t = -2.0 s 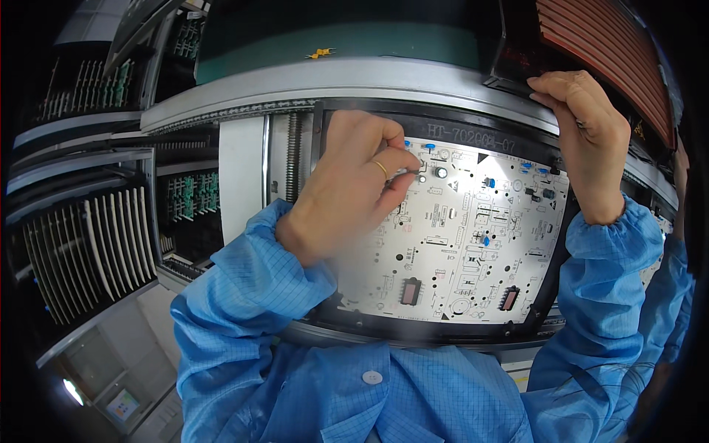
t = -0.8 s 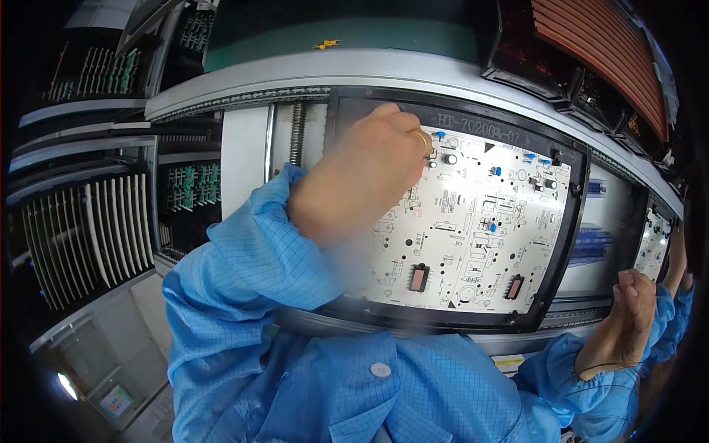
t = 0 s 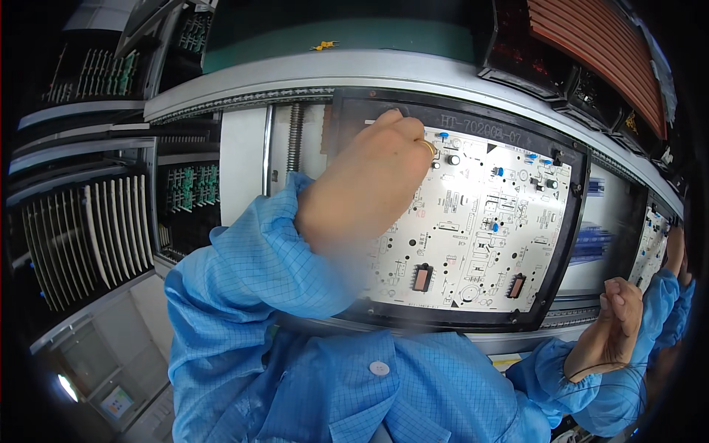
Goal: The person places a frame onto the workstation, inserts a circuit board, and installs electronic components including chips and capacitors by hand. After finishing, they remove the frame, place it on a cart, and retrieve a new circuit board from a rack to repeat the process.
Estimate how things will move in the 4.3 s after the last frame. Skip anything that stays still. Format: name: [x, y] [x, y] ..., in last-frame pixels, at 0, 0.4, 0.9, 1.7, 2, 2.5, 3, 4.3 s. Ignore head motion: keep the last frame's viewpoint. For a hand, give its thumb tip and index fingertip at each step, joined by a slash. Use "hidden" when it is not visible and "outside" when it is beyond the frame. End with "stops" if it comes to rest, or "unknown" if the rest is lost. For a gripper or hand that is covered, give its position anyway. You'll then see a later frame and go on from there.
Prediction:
left hand: [417, 164]/[417, 164] [406, 172]/[408, 166] [392, 180]/[417, 157] [411, 247]/[455, 257] [424, 279]/[452, 286] [441, 293]/[446, 294] [443, 295]/[447, 299] [517, 71]/[493, 49]
right hand: [606, 299]/[615, 294] [601, 297]/[609, 292] [553, 289]/[567, 279] [451, 284]/[440, 273] [442, 289]/[450, 285] [465, 283]/[452, 285] [464, 287]/[451, 286] [549, 241]/[551, 237]

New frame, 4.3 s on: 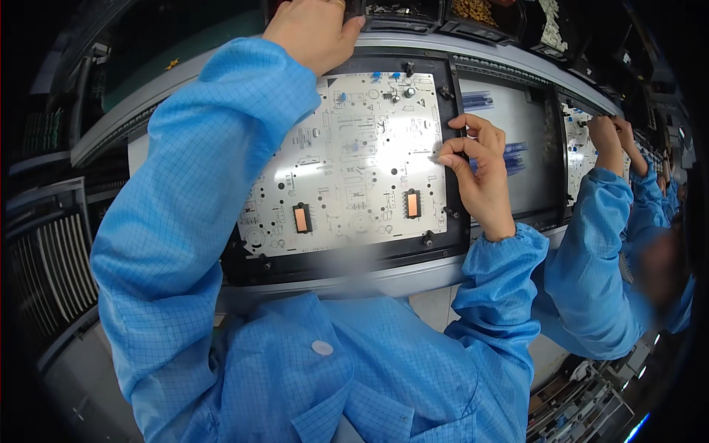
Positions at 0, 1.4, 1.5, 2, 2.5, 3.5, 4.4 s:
black carrier frame: [346, 166] [328, 160] stops
white circuit board with two chips: [346, 164] [329, 160] stops
left hand: [354, 18]/[333, 10] [307, 17]/[323, 3] [307, 17]/[324, 3] [310, 14]/outside [280, 225]/[299, 199] [286, 225]/[305, 215] [289, 225]/[304, 226]
right hand: [444, 158]/[443, 153] [479, 169]/[480, 162] [477, 170]/[477, 162] [460, 179]/[465, 169] [302, 241]/[298, 231] [309, 226]/[292, 217] [299, 213]/[295, 214]

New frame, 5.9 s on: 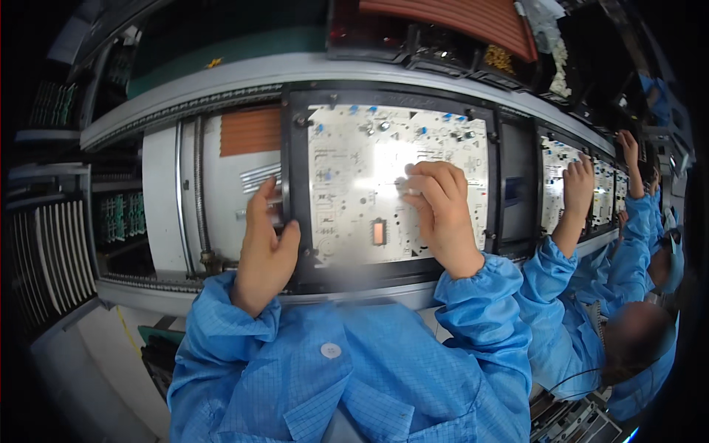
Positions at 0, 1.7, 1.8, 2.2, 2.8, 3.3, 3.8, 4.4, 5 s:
black carrier frame: [393, 184] [361, 179] stops
white circuit board with two chips: [399, 183] [364, 177] stops
bunch of small yellow capacitors: hidden [375, 199] [374, 200] [381, 195] [383, 197] [390, 189] [376, 237] [266, 242] [256, 244]
left hand: [288, 225]/[277, 184] [353, 179]/[394, 172] [354, 178]/[396, 171] [352, 173]/[396, 167] [364, 170]/[398, 164] [389, 160]/[400, 155] [351, 184]/[396, 200] [260, 213]/[285, 189] [242, 208]/[266, 202]
right hand: [422, 194]/[419, 186] [493, 97]/[498, 81] [501, 88]/[511, 73] [486, 80]/[495, 64] [513, 89]/[509, 80] [443, 140]/[428, 132] [400, 234]/[377, 216] [354, 148]/[344, 141] [340, 142]/[333, 138]

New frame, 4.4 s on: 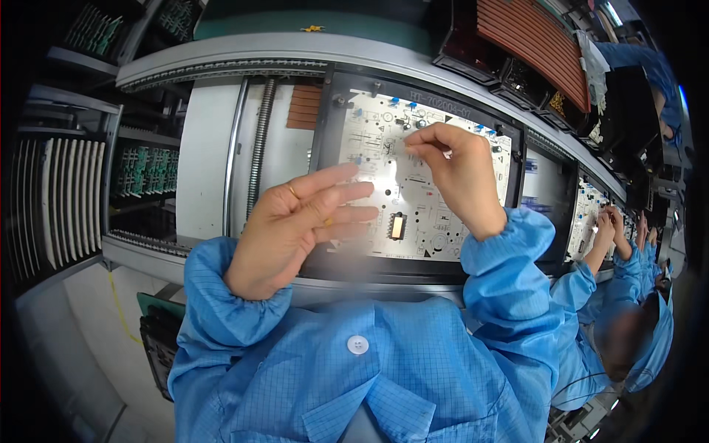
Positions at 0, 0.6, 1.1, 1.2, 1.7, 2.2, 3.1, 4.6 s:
black carrier frame: [422, 175] [422, 175] [422, 175] [422, 175] [422, 175] [422, 175] [469, 189] [508, 199]
white circuit board with two chips: [428, 174] [428, 174] [428, 174] [428, 174] [428, 174] [428, 174] [475, 189] [514, 198]
bunch of small yellow capacitors: [328, 221] [314, 222] hidden hidden hidden [355, 220] hidden hidden
left hand: [332, 190]/[354, 172] [307, 182]/[331, 181] [359, 214]/[372, 221] [370, 217]/[388, 218] [350, 204]/[372, 192] [342, 193]/[372, 185] [376, 255]/[372, 205] [384, 244]/[402, 219]
right hand: [422, 148]/[414, 140] [408, 139]/[403, 134] [386, 219]/[375, 198] [389, 229]/[380, 209] [420, 157]/[416, 150] [422, 166]/[413, 159] [514, 213]/[511, 207] [503, 192]/[504, 194]

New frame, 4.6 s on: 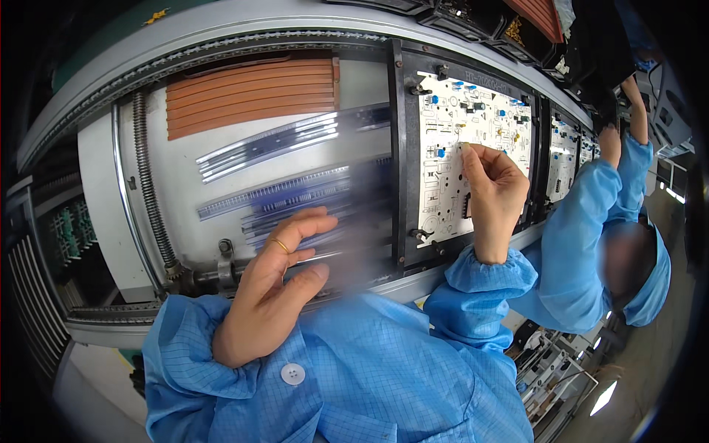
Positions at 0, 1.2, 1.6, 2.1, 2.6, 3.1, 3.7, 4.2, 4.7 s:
black carrier frame: [472, 157] [461, 152] [468, 146] [475, 140] [481, 135] stops
white circuit board with two chips: [480, 155] [469, 151] [474, 145] [480, 139] [485, 133] stops
black carrier frame: hidden hidden [175, 372] [186, 373] [111, 279] [176, 158] [193, 165] stops
left hand: [318, 269]/[335, 223] [151, 299]/[139, 257] [190, 409]/[197, 420] [212, 420]/[219, 424] [106, 353]/[100, 346] [99, 200]/[99, 205] [252, 434]/[250, 434] outside outside
right hand: [466, 150]/[466, 150] [382, 184]/[400, 128] [385, 145]/[432, 89] [186, 359]/[163, 342] [228, 268]/[209, 218] [309, 177]/[297, 151] unknown

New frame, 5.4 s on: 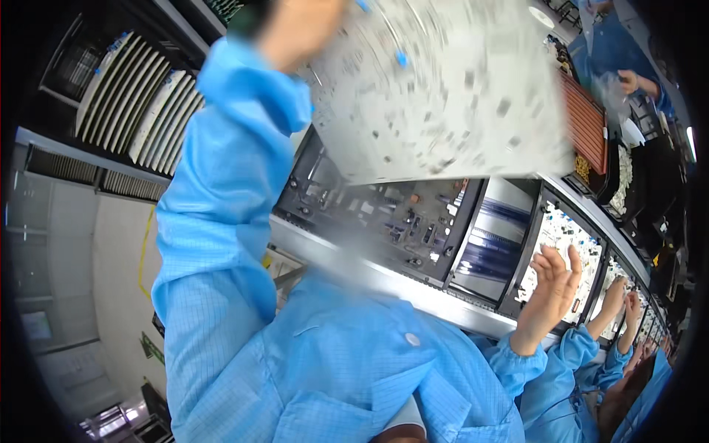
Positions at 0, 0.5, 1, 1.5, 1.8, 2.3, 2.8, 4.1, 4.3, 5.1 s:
black carrier frame: [382, 205] [382, 205] [382, 205] [382, 205] [382, 205] [382, 205] [382, 205] [390, 188] [392, 186] [389, 201]
white circuit board without chips: [438, 83] [393, 171] [389, 183] [388, 186] [388, 186] [388, 186] [388, 186] [394, 186] [395, 184] [391, 201]
left hand: outside [430, 110]/[417, 109] [410, 131]/[419, 124] [358, 126]/[367, 107] [352, 111]/[355, 97] [341, 110]/[336, 97] [338, 117]/[345, 110] [305, 219]/[313, 213] [330, 188]/[334, 187] [416, 55]/[420, 53]
right hand: [566, 267]/[566, 240] [550, 265]/[547, 247] [519, 214]/[516, 199] [466, 146]/[466, 137] [474, 153]/[469, 147] [449, 260]/[463, 243] [443, 266]/[445, 254] [467, 245]/[480, 236] [464, 241]/[473, 239] [469, 58]/[476, 45]

